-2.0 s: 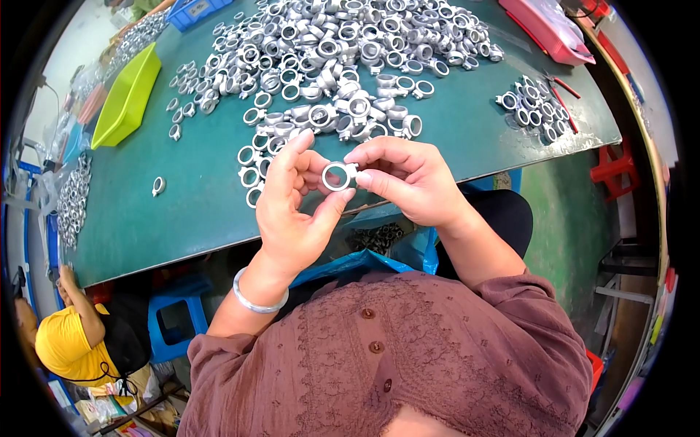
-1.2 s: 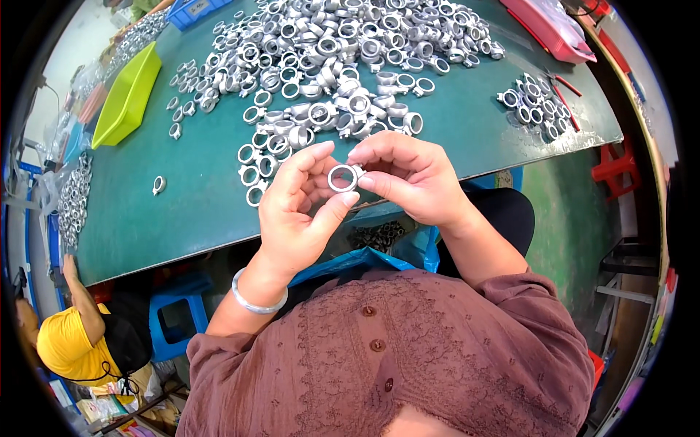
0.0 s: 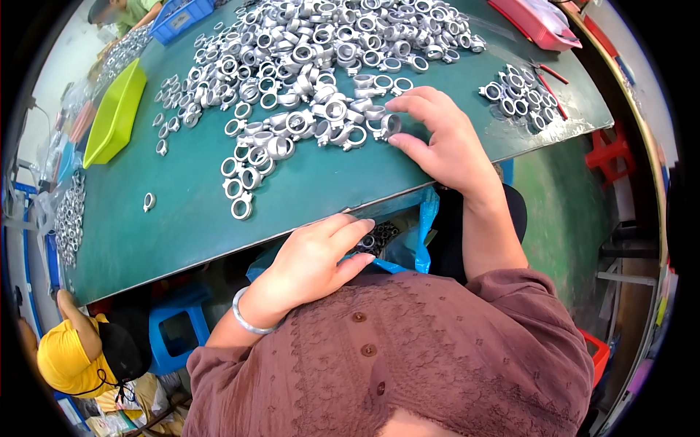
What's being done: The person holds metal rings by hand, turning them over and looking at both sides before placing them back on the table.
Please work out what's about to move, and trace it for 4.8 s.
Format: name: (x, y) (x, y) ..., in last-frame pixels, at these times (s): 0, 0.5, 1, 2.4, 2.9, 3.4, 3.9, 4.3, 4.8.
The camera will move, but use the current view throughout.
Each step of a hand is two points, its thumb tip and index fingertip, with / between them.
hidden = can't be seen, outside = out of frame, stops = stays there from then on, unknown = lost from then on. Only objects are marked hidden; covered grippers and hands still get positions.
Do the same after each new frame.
silver metal ring clamp: (390, 125) (373, 148) (343, 163) (342, 177) (341, 175) (336, 179) (334, 180) (340, 178) (348, 174)
left hand: (364, 255)/(371, 227) (352, 204)/(346, 170) (339, 174)/(342, 161) (349, 193)/(333, 182) (341, 186)/(335, 177) (314, 168)/(333, 174) (306, 162)/(334, 172) (314, 165)/(333, 165) (345, 192)/(321, 154)
right hand: (400, 134)/(398, 108) (378, 147)/(381, 139) (360, 166)/(351, 156) (357, 176)/(343, 166) (359, 176)/(341, 160) (361, 170)/(344, 162) (361, 175)/(345, 165) (360, 180)/(345, 165) (360, 180)/(344, 159)

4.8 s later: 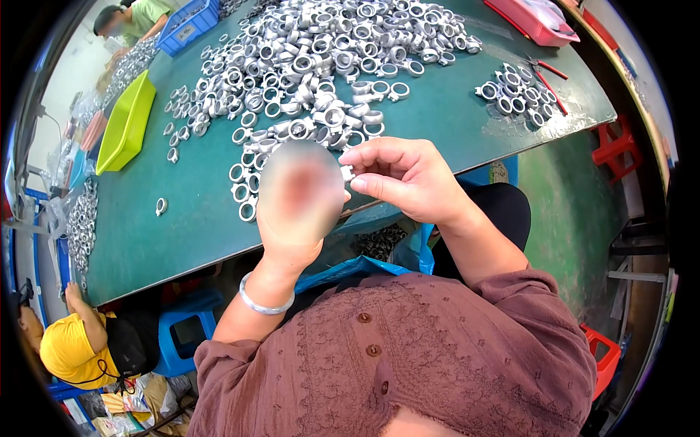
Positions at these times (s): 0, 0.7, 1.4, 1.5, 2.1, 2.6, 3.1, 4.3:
silver metal ring clamp: (343, 176) (342, 182) (471, 91) (487, 95) stops
silver metal ring clamp: (373, 117) (373, 117) (373, 117) (373, 117) (374, 116) (329, 159) (320, 169) (329, 175)
left hand: (345, 194)/(320, 158) (354, 199)/(332, 156) (335, 193)/(326, 167) (333, 194)/(326, 169) (333, 193)/(330, 174) (324, 174)/(336, 151) (325, 179)/(328, 157) (341, 194)/(322, 162)
right hand: (358, 182)/(343, 163) (361, 178)/(349, 165) (474, 90)/(473, 85) (489, 89)/(490, 83) (379, 122)/(379, 111) (346, 177)/(343, 165) (347, 179)/(340, 162) (353, 169)/(341, 160)

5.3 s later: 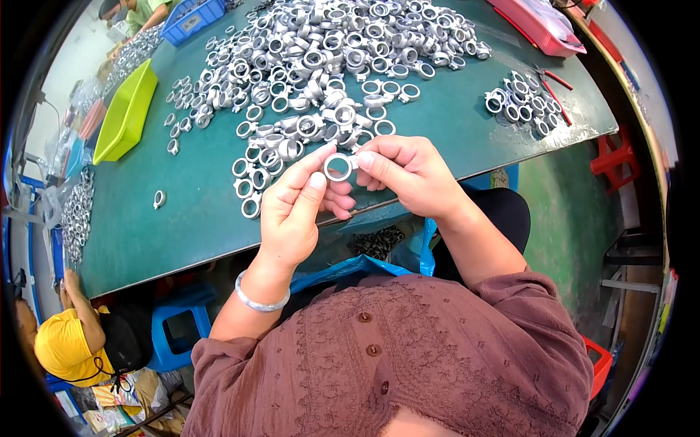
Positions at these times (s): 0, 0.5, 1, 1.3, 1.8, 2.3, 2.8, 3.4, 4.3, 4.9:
silver metal ring clamp: (338, 167) (338, 166) (343, 171) (362, 206) hidden hidden hidden hidden hidden hidden
silver metal ring clamp: (384, 129) (384, 129) (384, 129) (384, 129) (389, 131) (345, 168) (343, 176) (341, 181) (345, 181) (357, 187)
left hand: (318, 176)/(332, 148) (339, 186)/(333, 144) (345, 185)/(345, 152) (362, 224)/(364, 187) (369, 248)/(375, 220) (350, 185)/(340, 144) (348, 189)/(337, 158) (349, 191)/(336, 162) (322, 174)/(348, 175) (342, 184)/(354, 185)
right hand: (362, 155)/(358, 172) (363, 154)/(362, 177) (365, 165)/(357, 177) (391, 125)/(389, 124) (396, 144)/(395, 131) (361, 174)/(355, 168) (364, 182)/(348, 165) (365, 180)/(351, 170) (369, 171)/(356, 167) (368, 166)/(356, 162)

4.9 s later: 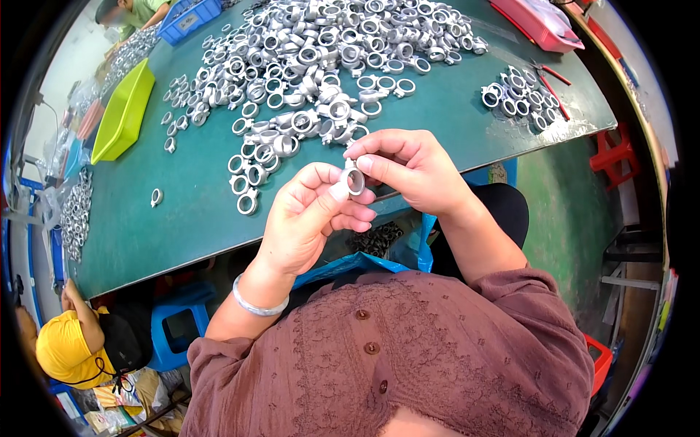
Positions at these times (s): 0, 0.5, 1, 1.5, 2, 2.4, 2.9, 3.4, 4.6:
silver metal ring clamp: (352, 181) (346, 179) (351, 187) (370, 228) hidden hidden hidden hidden hidden
silver metal ring clamp: (339, 109) (339, 109) (339, 109) (339, 109) (345, 107) (328, 155) (326, 167) (324, 170) (317, 170)
left hand: (337, 179)/(349, 180) (353, 196)/(328, 155) (351, 201)/(344, 169) (370, 237)/(373, 210) (343, 202)/(339, 183) (323, 170)/(327, 141) (301, 165)/(329, 160) (304, 167)/(326, 151) (295, 168)/(328, 154)
right hand: (363, 161)/(351, 157) (367, 162)/(352, 156) (367, 168)/(352, 160) (373, 126)/(356, 106) (363, 118)/(355, 109) (345, 169)/(349, 157) (342, 176)/(339, 153) (348, 170)/(339, 158) (360, 154)/(359, 148)

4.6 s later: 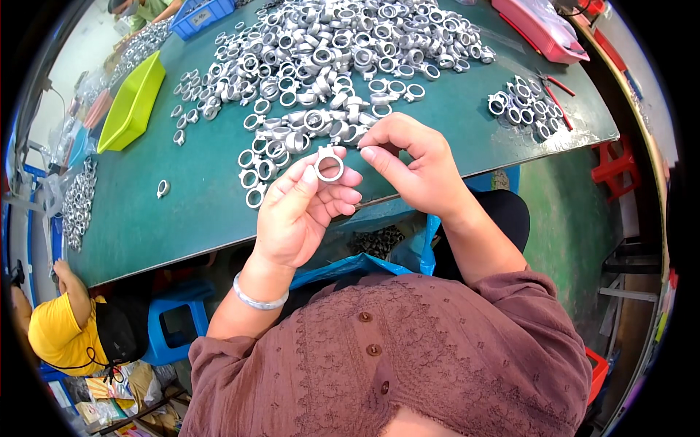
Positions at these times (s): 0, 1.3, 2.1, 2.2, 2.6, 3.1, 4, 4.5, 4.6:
silver metal ring clamp: (329, 167) (362, 212) (346, 214) (345, 214) (359, 221) hidden hidden hidden hidden
silver metal ring clamp: (369, 135) (369, 135) (355, 141) (356, 141) (362, 140) (349, 174) (341, 186) stops
left hand: (307, 165)/(339, 152) (356, 218)/(354, 191) (349, 224)/(335, 203) (349, 224)/(335, 203) (362, 231)/(355, 210) (326, 186)/(338, 171) (316, 182)/(338, 171) stops
right hand: (371, 154)/(370, 148) (375, 151)/(367, 141) (372, 146)/(364, 138) (373, 147)/(364, 140) (373, 150)/(372, 145) (361, 188)/(364, 168) (357, 194)/(352, 172) (358, 187)/(353, 167) (358, 186)/(351, 168)

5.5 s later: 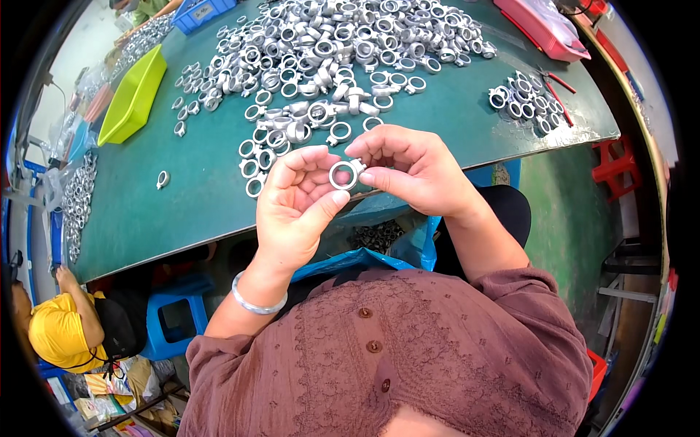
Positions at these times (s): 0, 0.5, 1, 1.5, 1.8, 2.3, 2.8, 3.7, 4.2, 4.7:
silver metal ring clamp: (340, 131) (340, 131) (339, 132) (333, 152) (334, 165) (336, 173) (343, 174) (339, 174) (344, 181) hidden
left hand: (342, 196)/(324, 150) (347, 200)/(327, 152) (375, 237)/(381, 221) (329, 180)/(319, 144) (339, 179)/(331, 142) (342, 187)/(330, 151) (349, 192)/(338, 152) (342, 191)/(322, 143) (346, 196)/(338, 161) (369, 231)/(371, 201)
right hand: (365, 174)/(351, 153) (367, 175)/(354, 160) (357, 146)/(352, 137) (351, 159)/(346, 153) (353, 173)/(344, 166) (354, 174)/(343, 171) (362, 153)/(352, 171) (363, 169)/(351, 151) (369, 174)/(360, 163) (389, 137)/(385, 125)

